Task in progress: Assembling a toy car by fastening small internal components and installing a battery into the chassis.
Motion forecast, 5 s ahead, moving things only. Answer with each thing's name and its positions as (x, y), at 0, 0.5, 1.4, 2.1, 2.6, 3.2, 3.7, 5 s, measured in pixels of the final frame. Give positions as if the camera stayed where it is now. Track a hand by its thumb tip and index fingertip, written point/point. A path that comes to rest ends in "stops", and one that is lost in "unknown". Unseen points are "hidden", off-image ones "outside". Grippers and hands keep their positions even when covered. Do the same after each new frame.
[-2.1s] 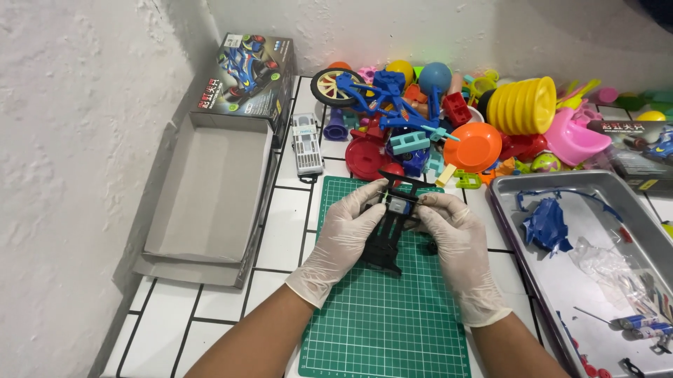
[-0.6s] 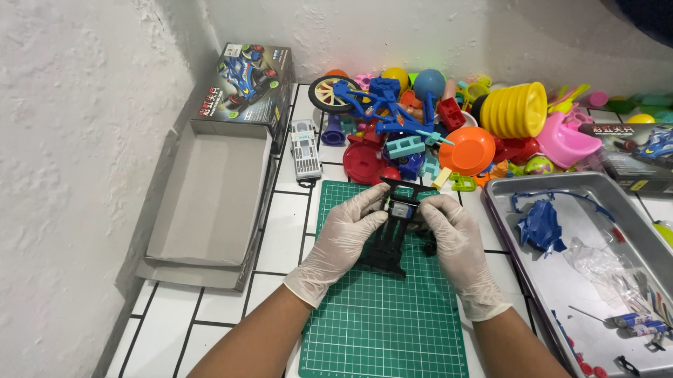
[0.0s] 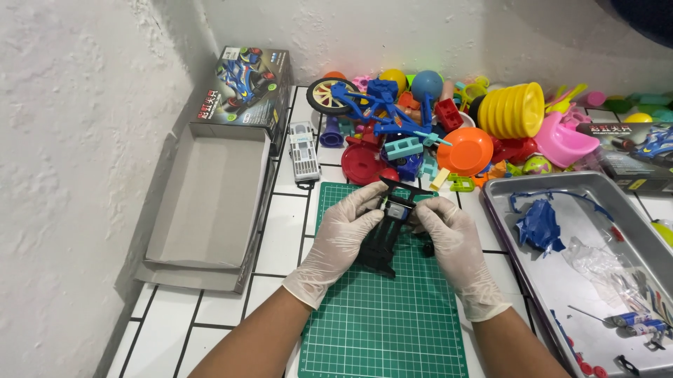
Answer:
right hand: (418, 207)/(413, 209) (416, 210)/(415, 209) (420, 207)/(411, 206) (418, 208)/(411, 209) (418, 208)/(414, 206) (416, 207)/(412, 207) (416, 209)/(412, 202) (412, 207)/(416, 193)

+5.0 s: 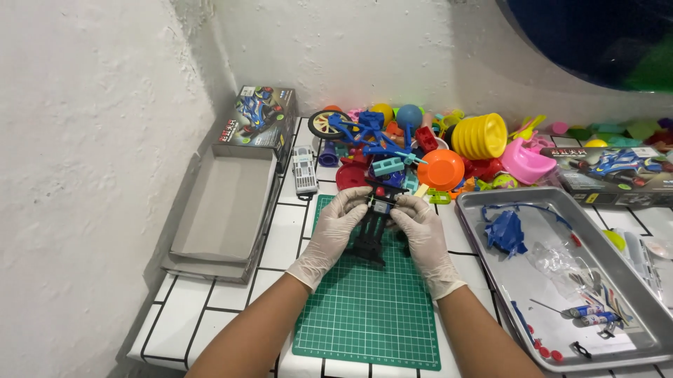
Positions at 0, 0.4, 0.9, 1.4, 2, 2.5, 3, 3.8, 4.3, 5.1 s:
left hand: (371, 205)/(371, 186) (383, 224)/(381, 209) (383, 224)/(383, 210) (381, 224)/(381, 211) (379, 222)/(379, 211) (380, 223)/(381, 211) stops
right hand: (391, 210)/(395, 200) (389, 211)/(395, 200) (390, 211)/(393, 200) (396, 210)/(395, 207) stops

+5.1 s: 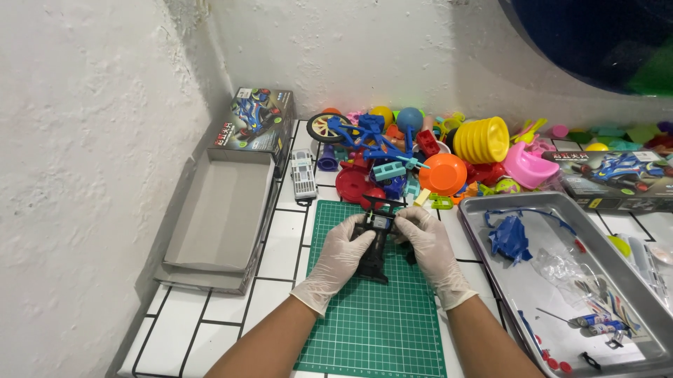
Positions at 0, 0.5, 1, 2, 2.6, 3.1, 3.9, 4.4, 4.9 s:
black toy car chassis: (376, 238) (375, 238) (376, 238) (364, 233) (373, 239) (374, 240) (369, 243) (366, 244) (361, 246)
small black wheel: hidden hidden hidden (405, 240) (403, 222) (401, 223) (395, 228) (393, 229) (388, 233)
left hand: (384, 235)/(383, 221) (383, 233)/(382, 220) (383, 233)/(382, 219) (368, 229)/(360, 197) (374, 237)/(369, 204) (375, 237)/(370, 204) (362, 217)/(368, 210) (359, 217)/(365, 208) (355, 219)/(359, 214)
right hand: (395, 217)/(395, 216) (396, 217)/(394, 217) (396, 218)/(393, 217) (405, 243)/(403, 226) (405, 228)/(403, 212) (405, 227)/(403, 214) (396, 232)/(396, 217) (394, 233)/(394, 219) (387, 237)/(388, 224)

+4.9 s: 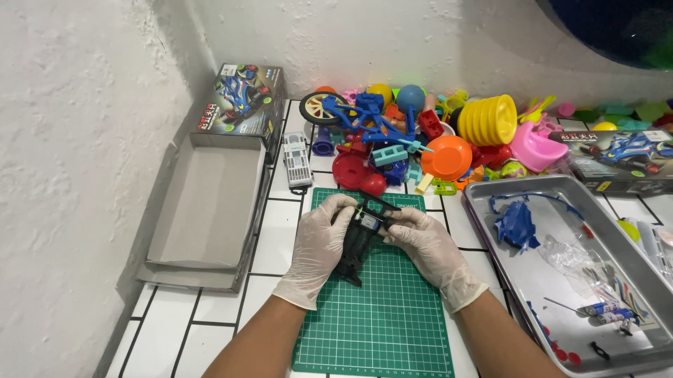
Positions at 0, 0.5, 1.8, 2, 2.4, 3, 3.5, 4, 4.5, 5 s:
black toy car chassis: (360, 238) (369, 243) (368, 240) (368, 238) (400, 202) (363, 196) (355, 201) (360, 201) (349, 197) (352, 197)
small black wheel: (388, 224) (399, 224) (396, 220) (392, 221) (429, 197) (380, 215) hidden hidden hidden hidden
small black wheel: hidden hidden hidden hidden (407, 234) hidden hidden hidden (406, 229) (398, 220)
left hand: (354, 210)/(357, 204) (362, 209)/(365, 203) (361, 207)/(362, 200) (365, 209)/(362, 194) (342, 202)/(350, 184) (374, 203)/(373, 209) (354, 192)/(362, 195) (370, 202)/(370, 190) (353, 197)/(355, 186) (358, 198)/(364, 188)
right hand: (388, 229)/(388, 214) (400, 226)/(395, 211) (397, 224)/(389, 205) (384, 230)/(383, 208) (419, 201)/(422, 183) (384, 217)/(380, 200) (385, 222)/(387, 194) (379, 235)/(382, 203) (406, 237)/(410, 212) (395, 228)/(390, 207)

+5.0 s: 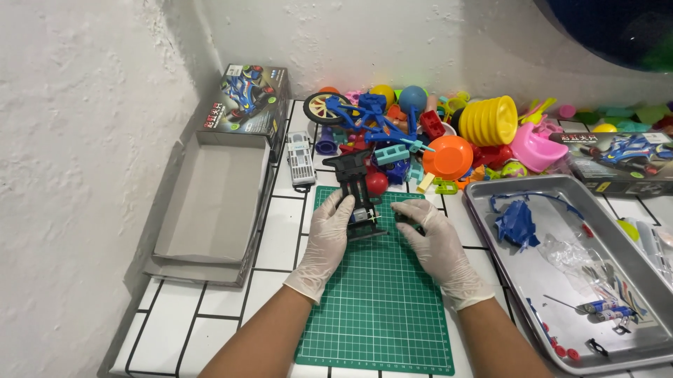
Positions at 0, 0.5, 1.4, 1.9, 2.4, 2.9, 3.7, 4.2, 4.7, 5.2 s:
black toy car chassis: (355, 195) (363, 200) (361, 202) (366, 205) (372, 214) (372, 214) (363, 207) (356, 214) stops
small black wheel: (401, 218) (392, 224) (387, 224) (391, 233) (393, 246) (391, 245) (392, 223) (389, 227) stops
left hand: (361, 196)/(367, 186) (363, 198)/(368, 190) (364, 198)/(365, 187) (368, 204)/(374, 194) (371, 209)/(380, 204) (371, 209)/(381, 205) (371, 203)/(373, 199) (369, 208)/(363, 202) stops
right hand: (398, 226)/(393, 206) (388, 237)/(384, 213) (384, 235)/(385, 212) (394, 235)/(391, 222) (388, 242)/(389, 241) (385, 244)/(390, 243) (389, 230)/(384, 211) (398, 220)/(388, 214) (386, 234)/(380, 220) (389, 231)/(383, 226)

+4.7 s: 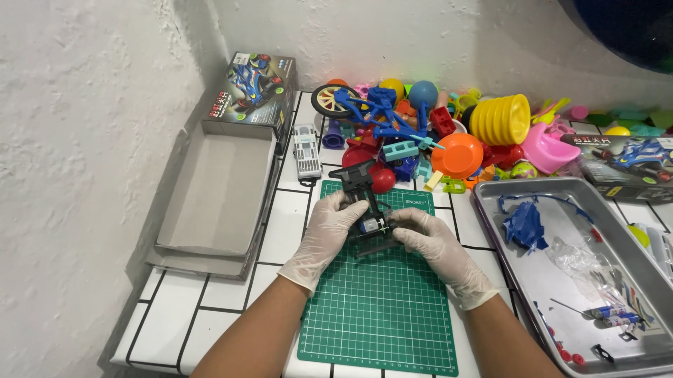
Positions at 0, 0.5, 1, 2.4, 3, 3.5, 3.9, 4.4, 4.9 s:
black toy car chassis: (364, 209) (365, 210) (366, 211) (366, 211) (368, 214) (365, 210) (365, 210) (366, 211) (354, 198)
small black wheel: (393, 224) (393, 225) (393, 226) (392, 227) (393, 232) (391, 227) (391, 227) (391, 226) (388, 205)
left hand: (375, 203)/(370, 198) (377, 203)/(371, 201) (377, 203)/(371, 201) (377, 205)/(371, 201) (382, 206)/(377, 204) (376, 203)/(373, 198) (377, 203)/(373, 198) (377, 203)/(373, 199) (366, 192)/(359, 189)
right hand: (393, 231)/(386, 216) (395, 228)/(389, 222) (395, 232)/(389, 220) (387, 234)/(385, 220) (395, 222)/(389, 242) (397, 230)/(386, 223) (395, 229)/(386, 227) (394, 228)/(386, 227) (350, 254)/(391, 189)

